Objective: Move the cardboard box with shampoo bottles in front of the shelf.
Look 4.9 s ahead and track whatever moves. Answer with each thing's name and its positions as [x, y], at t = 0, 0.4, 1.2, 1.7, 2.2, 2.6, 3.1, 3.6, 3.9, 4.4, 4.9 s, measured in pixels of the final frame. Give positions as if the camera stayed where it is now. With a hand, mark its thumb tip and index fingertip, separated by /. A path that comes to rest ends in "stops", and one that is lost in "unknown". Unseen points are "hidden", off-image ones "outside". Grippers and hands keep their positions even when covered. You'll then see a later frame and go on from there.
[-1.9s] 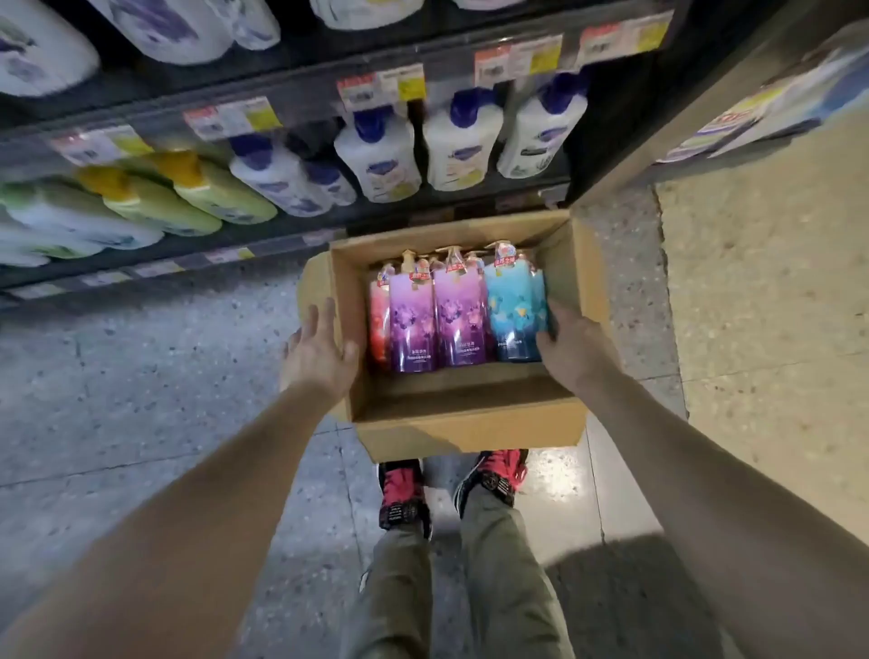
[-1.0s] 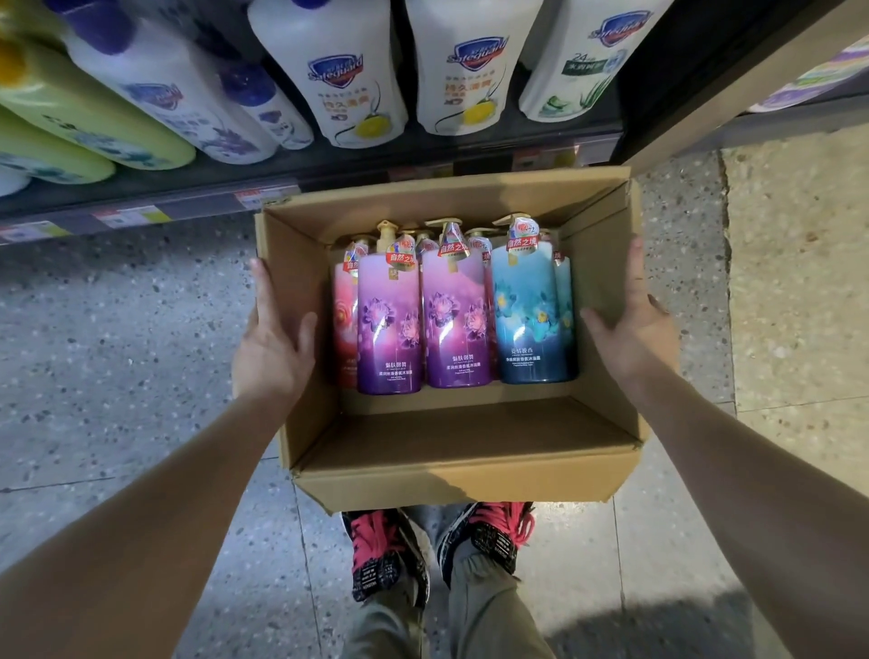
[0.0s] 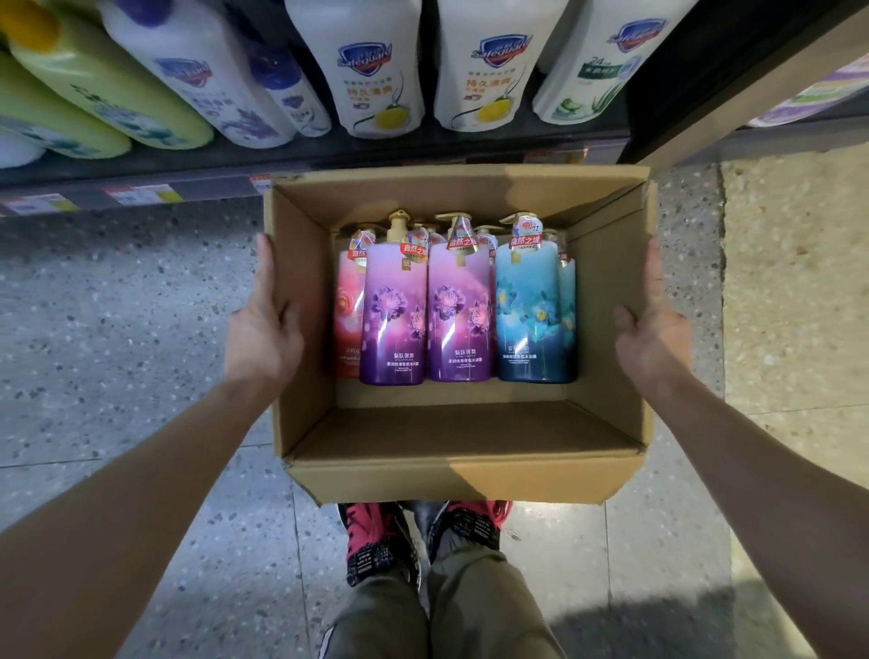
open cardboard box: [459, 330] [409, 384] hidden hidden hidden hidden hidden outside outside outside outside
purple shampoo pump bottle: [394, 308] [311, 343] hidden hidden hidden hidden hidden outside outside outside outside
purple shampoo pump bottle: [459, 306] [412, 336] hidden hidden hidden hidden hidden outside outside outside outside
pink shampoo pump bottle: [349, 310] [236, 350] hidden hidden hidden hidden hidden hidden outside outside outside
left hand: [292, 306]/[255, 235] [130, 349]/[50, 235] unknown
right hand: [624, 305]/[667, 237] [654, 331]/[723, 227] unknown

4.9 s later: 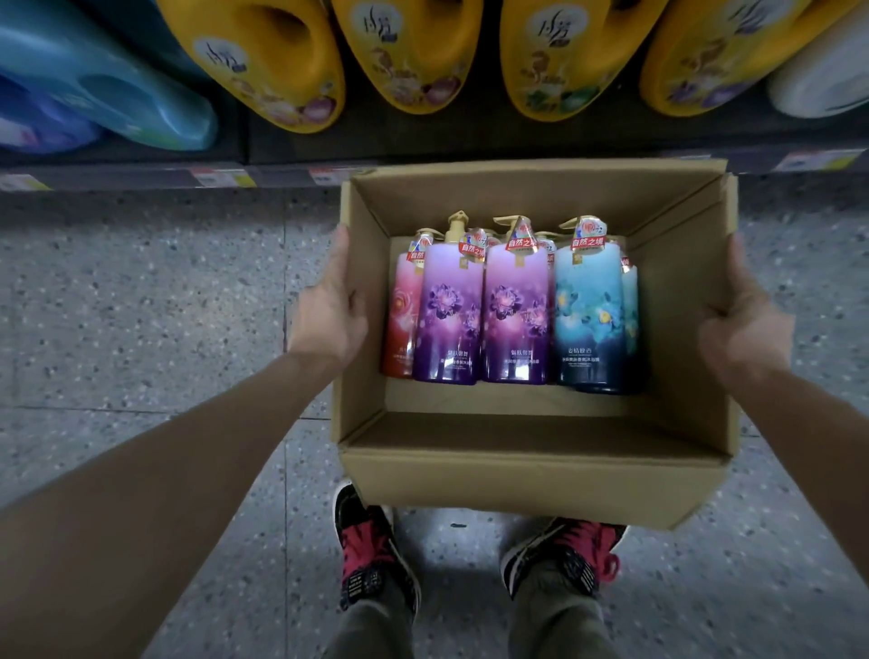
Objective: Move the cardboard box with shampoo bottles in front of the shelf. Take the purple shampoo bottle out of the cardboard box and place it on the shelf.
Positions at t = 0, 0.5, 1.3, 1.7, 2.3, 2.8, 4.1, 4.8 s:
open cardboard box: [535, 340] [582, 312] [570, 317] [566, 330] stops
purple shampoo pump bottle: [449, 308] [513, 291] [521, 291] [521, 291] [505, 288] [503, 287] [529, 226] hidden
purple shampoo pump bottle: [517, 308] [580, 290] [586, 290] [586, 290] [569, 287] [568, 290] [651, 235] hidden
pink shampoo pump bottle: [403, 311] [459, 294] stops
left hand: [356, 294]/[334, 219] [421, 283]/[399, 208] [438, 285]/[400, 214] [511, 293]/[479, 256] [544, 294]/[476, 244] [541, 301]/[467, 242] [576, 283]/[463, 132] unknown
right hand: [711, 318]/[739, 236] [779, 308]/[816, 220] [772, 308]/[819, 219] [639, 286]/[670, 244] [532, 286]/[609, 245] [529, 292]/[611, 238] [583, 247]/[706, 165] unknown

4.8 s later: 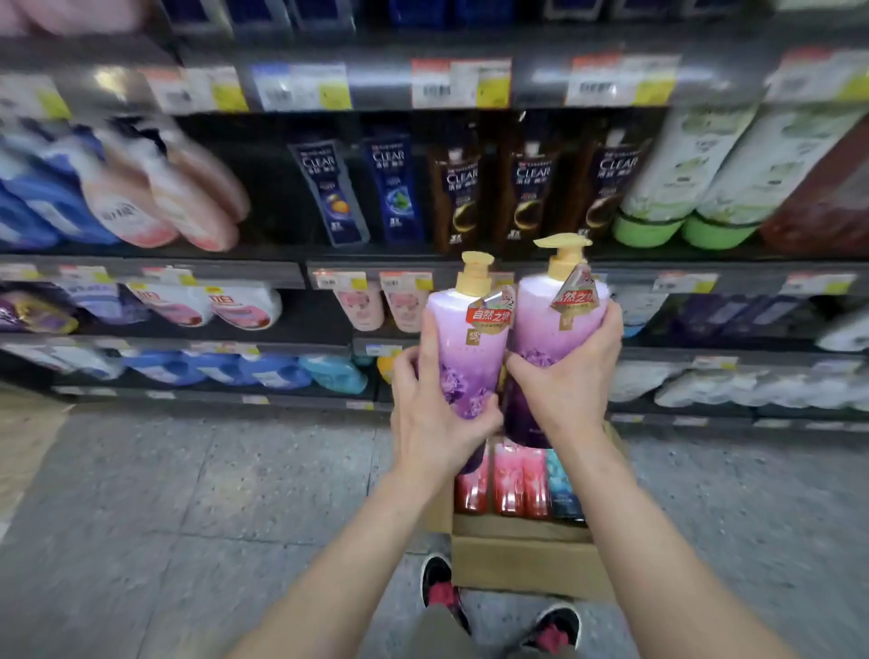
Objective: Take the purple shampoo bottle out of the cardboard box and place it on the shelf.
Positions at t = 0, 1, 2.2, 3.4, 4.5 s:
purple shampoo pump bottle: [466, 367] hidden hidden hidden outside
purple shampoo pump bottle: [554, 349] hidden hidden hidden outside

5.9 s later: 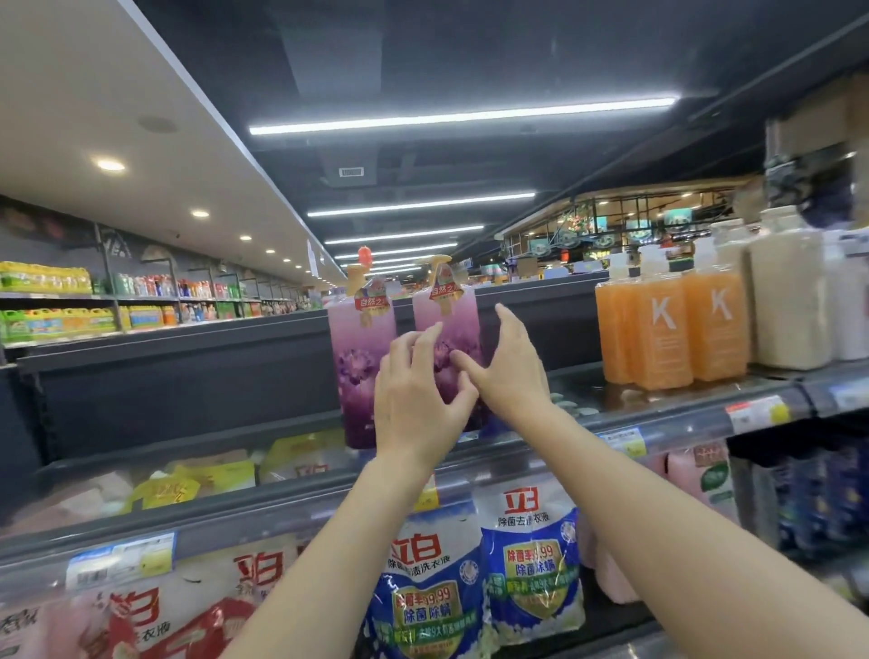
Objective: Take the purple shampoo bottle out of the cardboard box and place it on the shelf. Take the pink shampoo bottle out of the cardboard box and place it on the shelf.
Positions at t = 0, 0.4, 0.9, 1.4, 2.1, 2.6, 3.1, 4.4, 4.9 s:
left hand: [463, 375]/[436, 326] [694, 438]/[665, 373] outside outside outside outside outside outside outside
right hand: [454, 351]/[501, 302] [709, 407]/[718, 347] outside outside outside outside outside outside outside

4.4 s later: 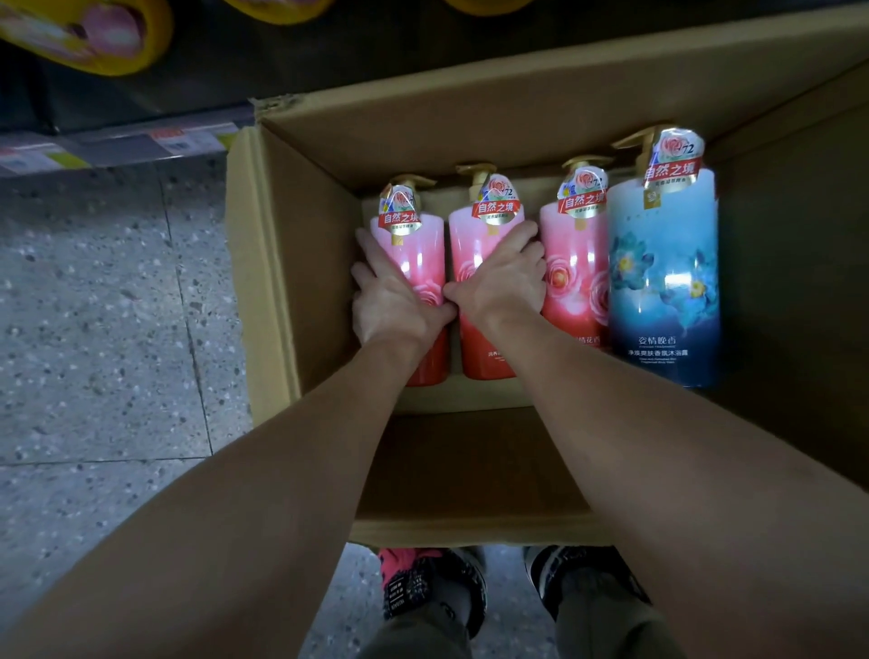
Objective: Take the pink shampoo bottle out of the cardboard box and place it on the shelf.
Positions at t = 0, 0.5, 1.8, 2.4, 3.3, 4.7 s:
left hand: [458, 294]/[357, 235] [470, 306]/[374, 231] unknown
right hand: [443, 286]/[533, 225] [450, 291]/[550, 215] unknown

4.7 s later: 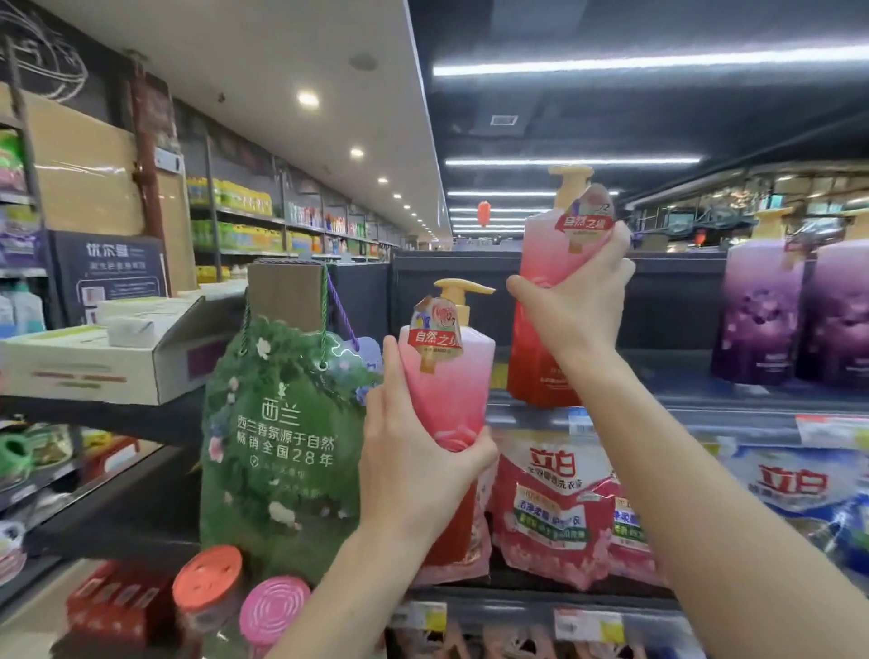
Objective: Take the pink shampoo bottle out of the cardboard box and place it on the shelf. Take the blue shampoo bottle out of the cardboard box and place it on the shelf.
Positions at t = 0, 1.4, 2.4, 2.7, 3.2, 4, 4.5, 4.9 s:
pink shampoo pump bottle: [444, 428] [476, 274] [445, 304] [445, 304] [454, 306] hidden hidden hidden
pink shampoo pump bottle: [559, 299] [554, 306] [549, 305] [540, 304] [555, 307] hidden hidden hidden
left hand: [495, 435]/[390, 334] [514, 272]/[432, 209] [476, 299]/[406, 253] [476, 300]/[406, 255] [562, 307]/[524, 253] outside unknown
right hand: [515, 280]/[612, 223] [518, 302]/[595, 253] [512, 303]/[590, 259] [500, 301]/[579, 258] [557, 318]/[613, 282] unknown

